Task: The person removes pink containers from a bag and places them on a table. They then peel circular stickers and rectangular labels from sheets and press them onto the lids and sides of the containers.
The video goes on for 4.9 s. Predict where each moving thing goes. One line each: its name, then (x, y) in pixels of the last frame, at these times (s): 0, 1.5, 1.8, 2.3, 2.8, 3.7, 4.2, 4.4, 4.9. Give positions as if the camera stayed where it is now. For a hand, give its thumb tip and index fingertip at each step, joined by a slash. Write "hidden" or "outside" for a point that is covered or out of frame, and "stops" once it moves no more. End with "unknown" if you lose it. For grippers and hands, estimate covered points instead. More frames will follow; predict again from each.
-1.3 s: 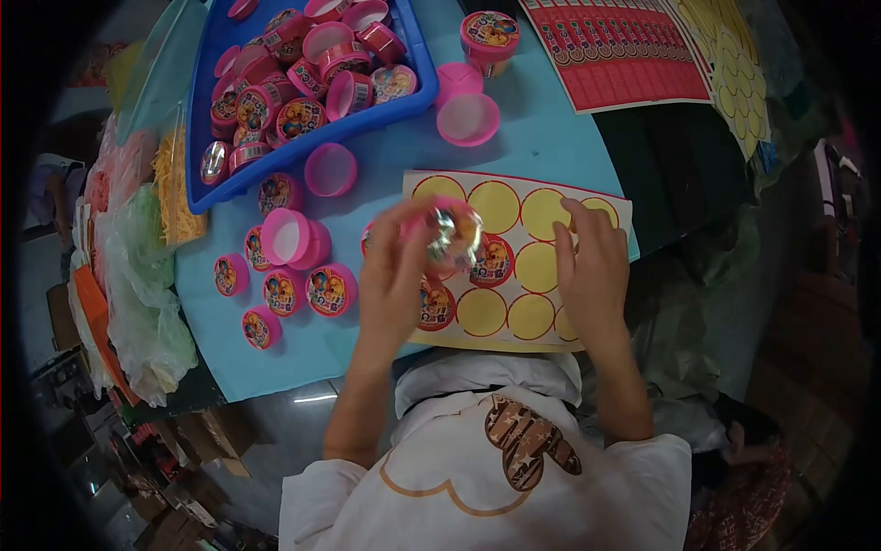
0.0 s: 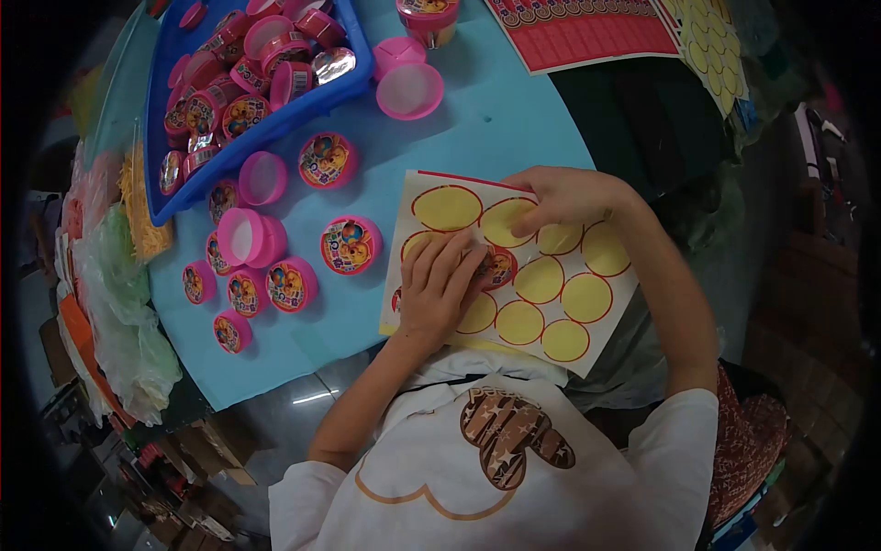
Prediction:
folded sheet of round stickers and red labels: (512, 269) (507, 255) (490, 250) (470, 256) (460, 251) (457, 243) (405, 246) stops
round cartoon bear sticker: (496, 267) (492, 292) (463, 275) (505, 281) (524, 275) (569, 262) (516, 126) (488, 94) (350, 121)
round cartoon bear sticker: (399, 300) (399, 300) (399, 300) (399, 300) (408, 309) (466, 352) (397, 274) (365, 307) (290, 361)
round pink container: (242, 236) (242, 236) (242, 236) (242, 236) (242, 236) (242, 236) (251, 242) (341, 285) (371, 305)
left hand: (481, 277)/(479, 246) (467, 305)/(475, 296) (452, 298)/(451, 279) (401, 309)/(398, 294) (404, 299)/(404, 271) (396, 279)/(383, 256) (246, 264)/(237, 239) (266, 309)/(298, 259) (288, 321)/(353, 268)
right hand: (519, 241)/(497, 214) (501, 219)/(490, 189) (483, 283)/(485, 252) (522, 292)/(515, 270) (434, 313)/(437, 275) (499, 347)/(556, 257) (464, 265)/(532, 162) (444, 261)/(520, 139) (373, 306)/(414, 155)

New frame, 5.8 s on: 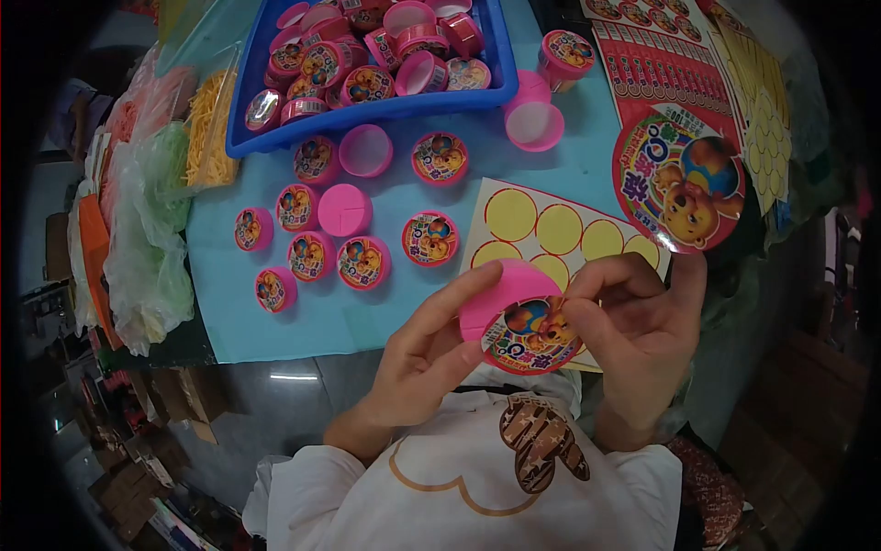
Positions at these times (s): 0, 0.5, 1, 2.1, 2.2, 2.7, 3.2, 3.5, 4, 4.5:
round cartoon bear sticker: (679, 178) (662, 184) (668, 189) (670, 212) (671, 218) (646, 215) (597, 218) (587, 266) (556, 328) (542, 307)
round cartoon bear sticker: (533, 335) (521, 337) (528, 339) (531, 334) (532, 333) (497, 347) (427, 298) stops
round pink container: (509, 306) (515, 320) (521, 325) (522, 318) (523, 318) (493, 335) (430, 293) stops
round pink container: (366, 150) (366, 150) (366, 150) (366, 150) (366, 150) (366, 150) (366, 150) (391, 174) (494, 298) (502, 297)
left hand: (482, 352)/(481, 264) (486, 371)/(496, 267) (492, 382)/(503, 273) (497, 373)/(506, 282) (498, 374)/(506, 282) (472, 347)/(465, 285) (388, 206)/(375, 189) (398, 200)/(390, 186) (438, 313)/(477, 265) (462, 312)/(488, 242)
right hand: (571, 312)/(649, 210) (567, 319)/(643, 225) (573, 321)/(651, 230) (563, 336)/(635, 230) (561, 331)/(621, 245) (554, 278)/(604, 233) (586, 263)/(604, 245) (581, 291)/(593, 271) (569, 340)/(599, 283) (552, 325)/(572, 271)

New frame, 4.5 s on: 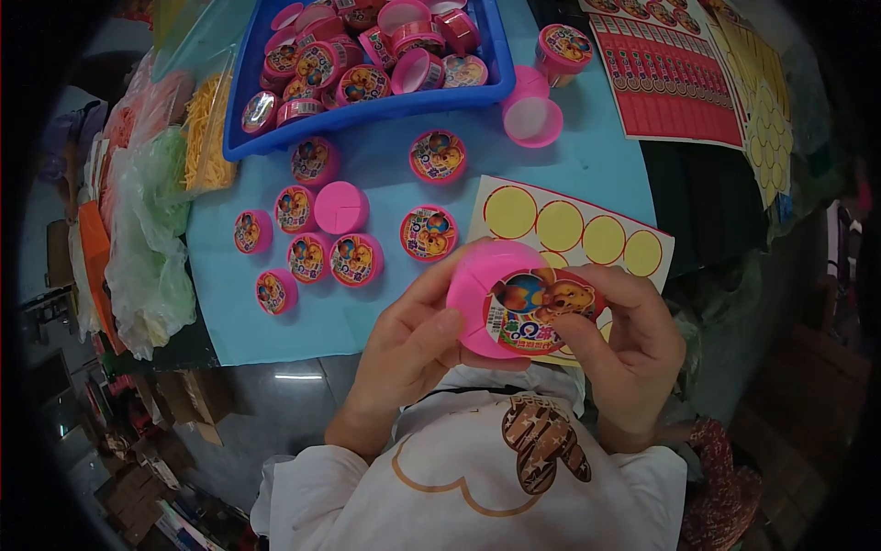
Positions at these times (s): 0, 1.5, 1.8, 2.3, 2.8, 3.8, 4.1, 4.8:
folded sheet of round stickers and red labels: (567, 259) (567, 259) (567, 259) (567, 259) (567, 259) (559, 280) (669, 267) (580, 256)
round cartoon bear sticker: (540, 310) (539, 335) (540, 335) (535, 332) (527, 323) (361, 160) stops
round pink container: (501, 298) (522, 313) (526, 311) (528, 310) (520, 304) (363, 163) stops
round pink container: (429, 233) (429, 233) (429, 233) (429, 233) (429, 233) (434, 231) (385, 211) (382, 211)
left hand: (459, 315)/(486, 242) (490, 380)/(495, 267) (492, 379)/(498, 268) (493, 369)/(492, 284) (494, 362)/(486, 288) (489, 272)/(477, 221) (445, 263)/(424, 215) (505, 137)/(512, 127)
right hand: (551, 327)/(572, 272) (546, 346)/(583, 270) (549, 347)/(589, 270) (540, 346)/(578, 272) (533, 327)/(566, 261) (649, 301)/(649, 298) (737, 312)/(742, 300) (701, 259)/(696, 241)

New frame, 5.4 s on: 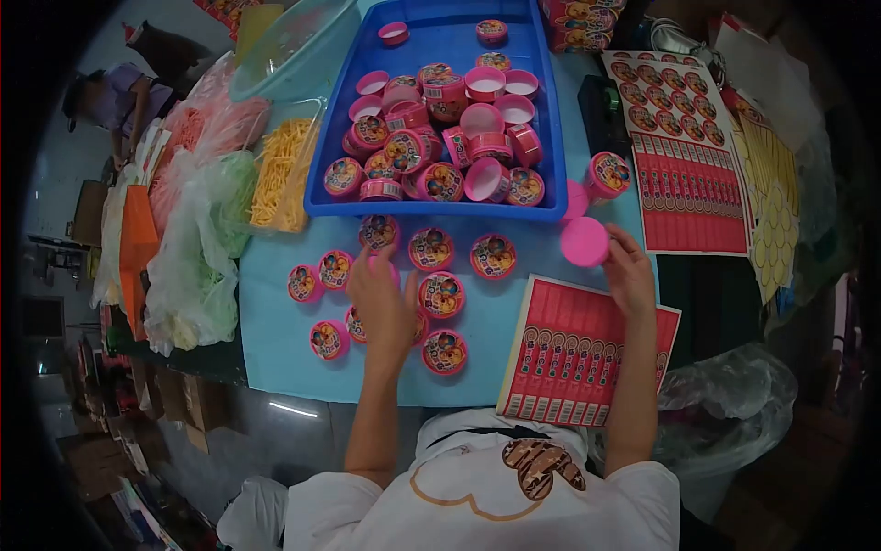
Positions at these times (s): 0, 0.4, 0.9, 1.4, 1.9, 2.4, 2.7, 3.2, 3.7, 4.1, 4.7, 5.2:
folded sheet of round stickers and red labels: (585, 355) (585, 355) (589, 362) (600, 301) (618, 323) (591, 299) (571, 304) (578, 297) (578, 301) (586, 304) (584, 313) (585, 316)
round pink container: (384, 275) (390, 275) (622, 242) (608, 237) (595, 232) stops
round pink container: (585, 242) (629, 220) stops
left hand: (424, 277)/(407, 253) (414, 285)/(386, 259) (636, 294)/(644, 274) (564, 290)/(565, 283) (489, 343)/(469, 306) (504, 355)/(502, 334) (508, 393)/(509, 376) (508, 397)/(515, 391) (509, 399)/(514, 391) (513, 394)/(520, 389) (508, 386)/(515, 382) (509, 389)/(518, 390)
right hand: (608, 243)/(601, 227) (677, 293)/(681, 280) (667, 396)/(667, 389) (698, 316)/(705, 295) (682, 335)/(687, 320) (662, 322)/(664, 310) (651, 313)/(654, 299) (538, 400)/(543, 385) (539, 391)/(542, 384) (534, 391)/(540, 382) (536, 393)/(538, 381) (530, 396)/(532, 384)

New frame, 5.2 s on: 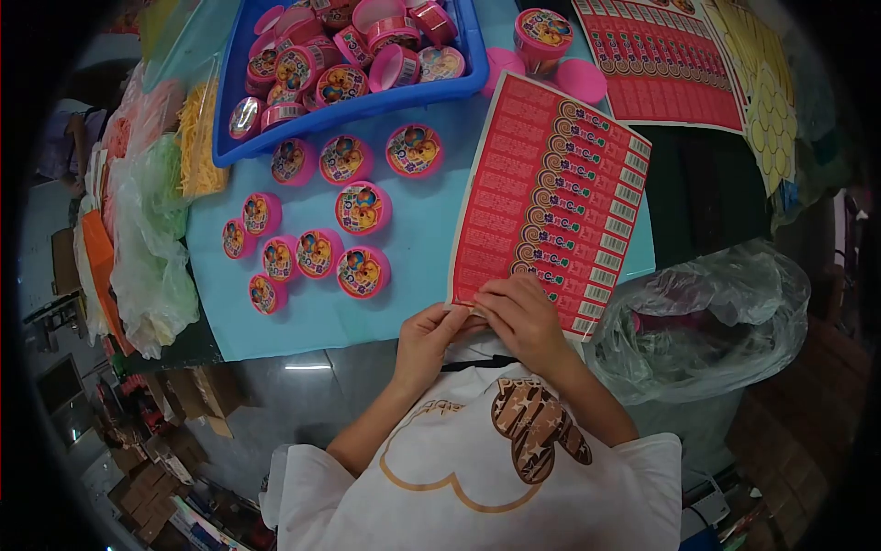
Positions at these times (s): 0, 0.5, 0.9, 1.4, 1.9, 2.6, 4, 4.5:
round cartoon bear sticker: (361, 273) (361, 273) (361, 273) (361, 273) (361, 273) (361, 273) (357, 273) (386, 288)
round pink container: (362, 271) (362, 271) (362, 271) (362, 271) (362, 271) (362, 271) (361, 272) (404, 292)
red rectangular label strip: hidden hidden hidden hidden (473, 293) (480, 294) (511, 313) (499, 341)
left hand: (459, 307)/(472, 307) (458, 309)/(475, 310) (474, 315)/(475, 301) (472, 307)/(471, 295) (471, 301)/(475, 287) (470, 303)/(468, 295) (415, 307)/(376, 278) (391, 312)/(375, 273)
right hand: (485, 313)/(484, 298) (492, 310)/(492, 297) (488, 307)/(495, 298) (485, 305)/(494, 295) (489, 308)/(496, 290) (491, 305)/(500, 299) (526, 336)/(530, 310) (518, 339)/(516, 326)

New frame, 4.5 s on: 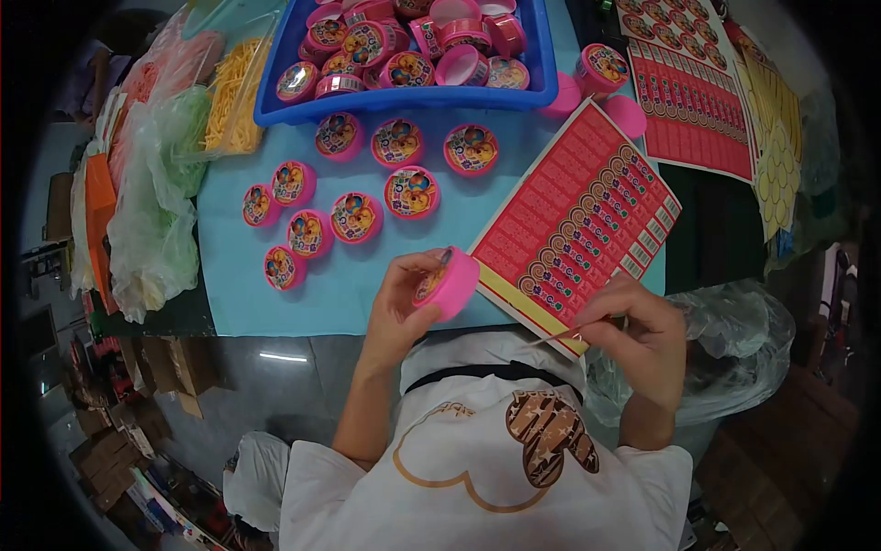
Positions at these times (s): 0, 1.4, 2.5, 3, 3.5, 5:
round cartoon bear sticker: (432, 277) hidden (519, 256) (471, 246) (494, 260) hidden
round pink container: (447, 284) hidden (512, 275) (466, 264) (501, 279) (466, 277)
red rectangular label strip: (567, 332) (539, 341) (555, 312) (528, 304) (522, 312) (474, 282)
right hand: (583, 331)/(586, 318) (560, 355)/(573, 264) (552, 324)/(577, 246) (579, 310)/(587, 285) (574, 309)/(587, 268) (547, 271)/(559, 246)

